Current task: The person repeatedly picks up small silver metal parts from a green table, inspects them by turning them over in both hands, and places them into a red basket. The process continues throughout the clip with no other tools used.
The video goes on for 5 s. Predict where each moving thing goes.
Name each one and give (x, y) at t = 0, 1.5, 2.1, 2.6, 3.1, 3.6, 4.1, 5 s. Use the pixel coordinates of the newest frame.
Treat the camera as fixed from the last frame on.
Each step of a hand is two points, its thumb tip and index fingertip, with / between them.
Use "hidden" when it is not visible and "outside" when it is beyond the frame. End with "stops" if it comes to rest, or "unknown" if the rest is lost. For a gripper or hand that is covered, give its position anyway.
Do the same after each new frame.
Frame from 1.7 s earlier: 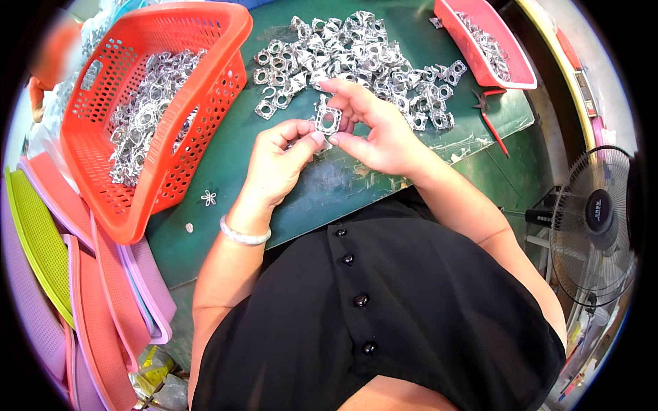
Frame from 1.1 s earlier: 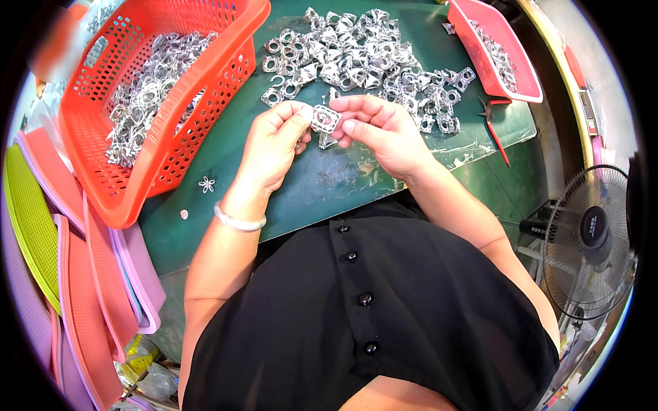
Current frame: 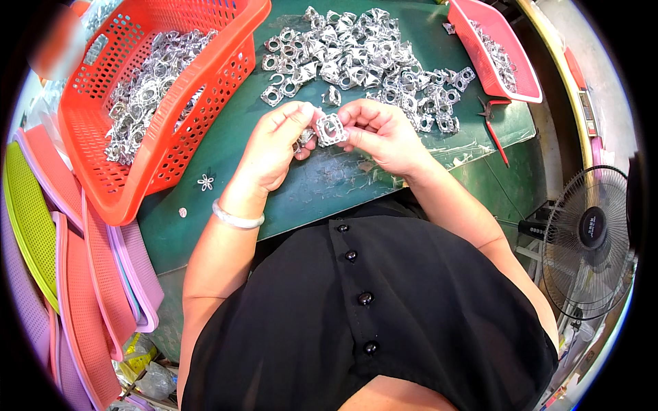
silver ring setting: (330, 129) (290, 106) (290, 118) (307, 126) (307, 126) (307, 127) (307, 127) hidden
silver ring setting: (303, 140) (277, 132) (280, 136) hidden hidden hidden hidden hidden
silver ring setting: (326, 139) (326, 139) (330, 134) (340, 117) (338, 119) (336, 117) (335, 125) hidden
left hand: (308, 106)/(321, 121) (275, 103)/(295, 82) (287, 101)/(294, 94) (334, 139)/(332, 113) (334, 137)/(330, 114) (330, 129)/(329, 124) (329, 129)/(332, 119) (187, 36)/(165, 15)
right hand: (343, 131)/(336, 124) (341, 134)/(338, 111) (344, 144)/(343, 134) (352, 129)/(347, 119) (350, 127)/(343, 116) (352, 125)/(351, 113) (351, 133)/(352, 122) (404, 81)/(403, 64)

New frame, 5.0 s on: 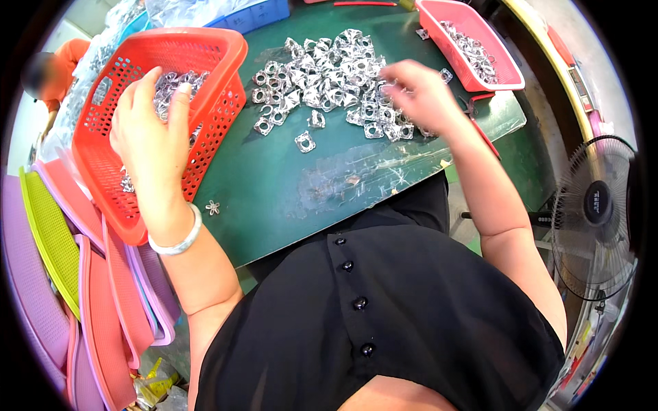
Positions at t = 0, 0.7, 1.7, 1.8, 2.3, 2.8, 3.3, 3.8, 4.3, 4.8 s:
silver ring setting: (304, 142) (312, 136) (322, 143) (323, 143) (325, 146) (325, 144) (484, 24) hidden hidden hidden
left hand: (182, 84)/(161, 67) (313, 144)/(315, 139) (318, 156)/(308, 116) (319, 156)/(310, 116) (318, 159)/(311, 116) (317, 155)/(316, 130) (312, 150)/(311, 134) (316, 152)/(316, 137) (333, 149)/(331, 136) (327, 128)/(343, 128)
right hand: (380, 94)/(378, 79) (327, 151)/(320, 144) (335, 155)/(324, 128) (335, 156)/(323, 131) (333, 161)/(324, 137) (333, 158)/(324, 134) (478, 33)/(486, 20) (367, 121)/(361, 101) (359, 126)/(361, 109) (342, 139)/(344, 118)

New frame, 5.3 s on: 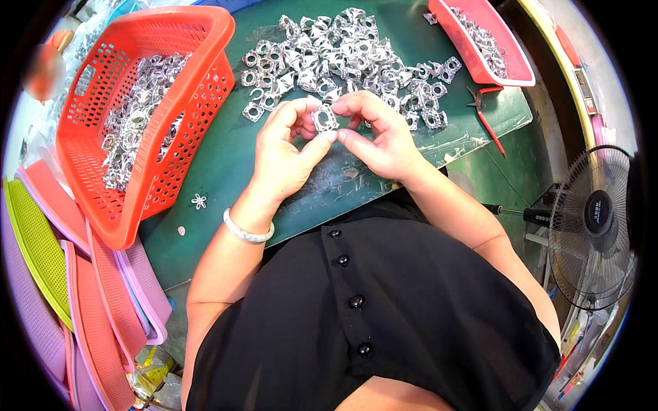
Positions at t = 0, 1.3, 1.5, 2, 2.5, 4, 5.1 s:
silver ring setting: (325, 120) (328, 123) (324, 117) (301, 116) (303, 141) stops
left hand: (332, 134)/(320, 106) (328, 141)/(321, 98) (317, 125)/(320, 105) (280, 110)/(314, 106) (302, 115)/(319, 110) (327, 135)/(325, 127) (317, 124)/(321, 116)
right hand: (344, 134)/(337, 110) (345, 137)/(335, 114) (349, 126)/(341, 107) (343, 108)/(340, 93) (342, 123)/(342, 104) (347, 134)/(343, 111) (349, 131)/(344, 121)

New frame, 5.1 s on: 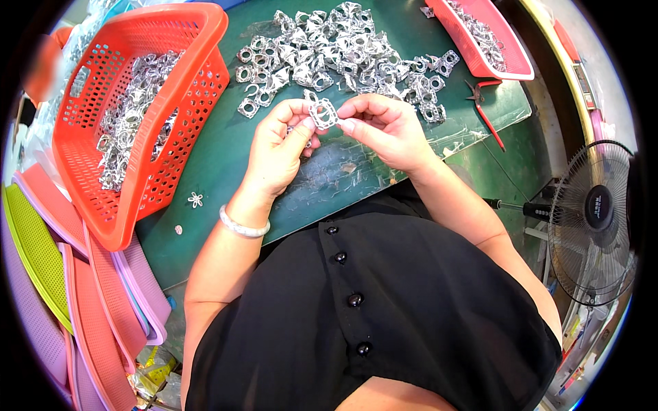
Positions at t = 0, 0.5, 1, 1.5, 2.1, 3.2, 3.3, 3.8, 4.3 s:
silver ring setting: (299, 136) (309, 141) (297, 127) (276, 124) (281, 134) (299, 142) (298, 142) (299, 143) (298, 150)
silver ring setting: (323, 114) (323, 121) (318, 121) (285, 110) (290, 131) hidden hidden hidden (301, 143)
silver ring setting: hidden hidden hidden hidden (349, 81) (322, 117) (321, 117) (325, 118) (327, 115)
left hand: (313, 119)/(317, 110) (312, 117)/(318, 108) (315, 128)/(310, 91) (263, 105)/(289, 95) (279, 106)/(293, 98) (322, 134)/(315, 99) (322, 135)/(315, 98) (322, 136)/(315, 96) (300, 111)/(315, 118)
right hand: (346, 125)/(340, 115) (345, 128)/(345, 122) (353, 104)/(352, 96) (328, 84)/(335, 82) (335, 82)/(338, 80) (338, 132)/(327, 109) (338, 132)/(327, 111) (342, 131)/(327, 108) (344, 127)/(332, 104)

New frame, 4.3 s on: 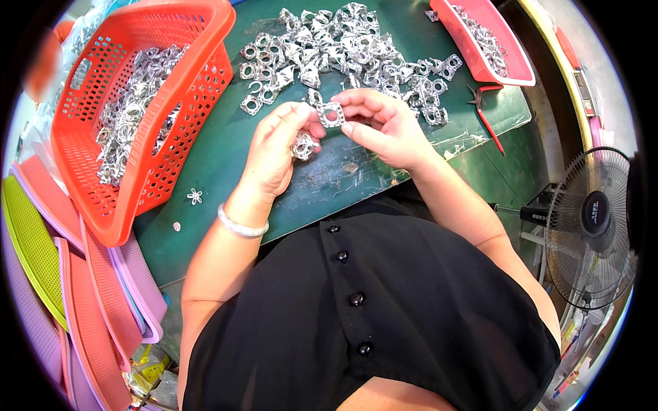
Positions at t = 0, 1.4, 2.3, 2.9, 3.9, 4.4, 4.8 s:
silver ring setting: (315, 98) (308, 99) (314, 108) (316, 118) (314, 118) (286, 125) (285, 128)
left hand: (304, 109)/(319, 117) (266, 100)/(262, 79) (297, 106)/(308, 105) (296, 110)/(312, 113) (312, 128)/(304, 94) (289, 126)/(299, 100) (296, 116)/(302, 106)
right hand: (347, 127)/(336, 104) (326, 104)/(313, 98) (329, 118)/(321, 122) (335, 126)/(326, 134) (338, 123)/(333, 105) (318, 87)/(319, 76) (325, 80)/(324, 75)

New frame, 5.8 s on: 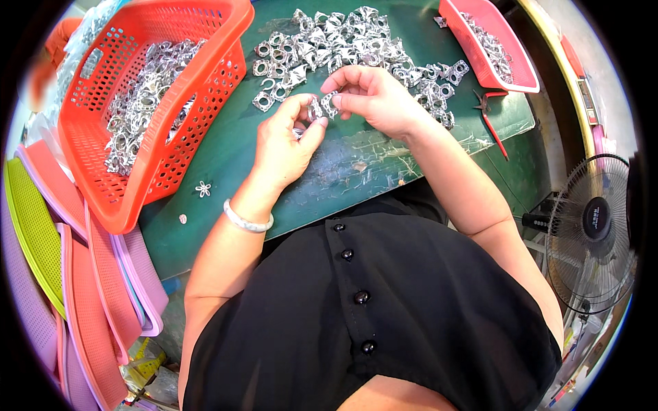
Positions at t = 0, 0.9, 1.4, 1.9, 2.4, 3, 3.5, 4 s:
right hand: (335, 102)/(326, 94) (342, 101)/(331, 93) (342, 102)/(332, 93) (340, 96)/(330, 86) (335, 126)/(329, 87) (341, 128)/(336, 80) (342, 125)/(337, 78) (333, 135)/(322, 99)

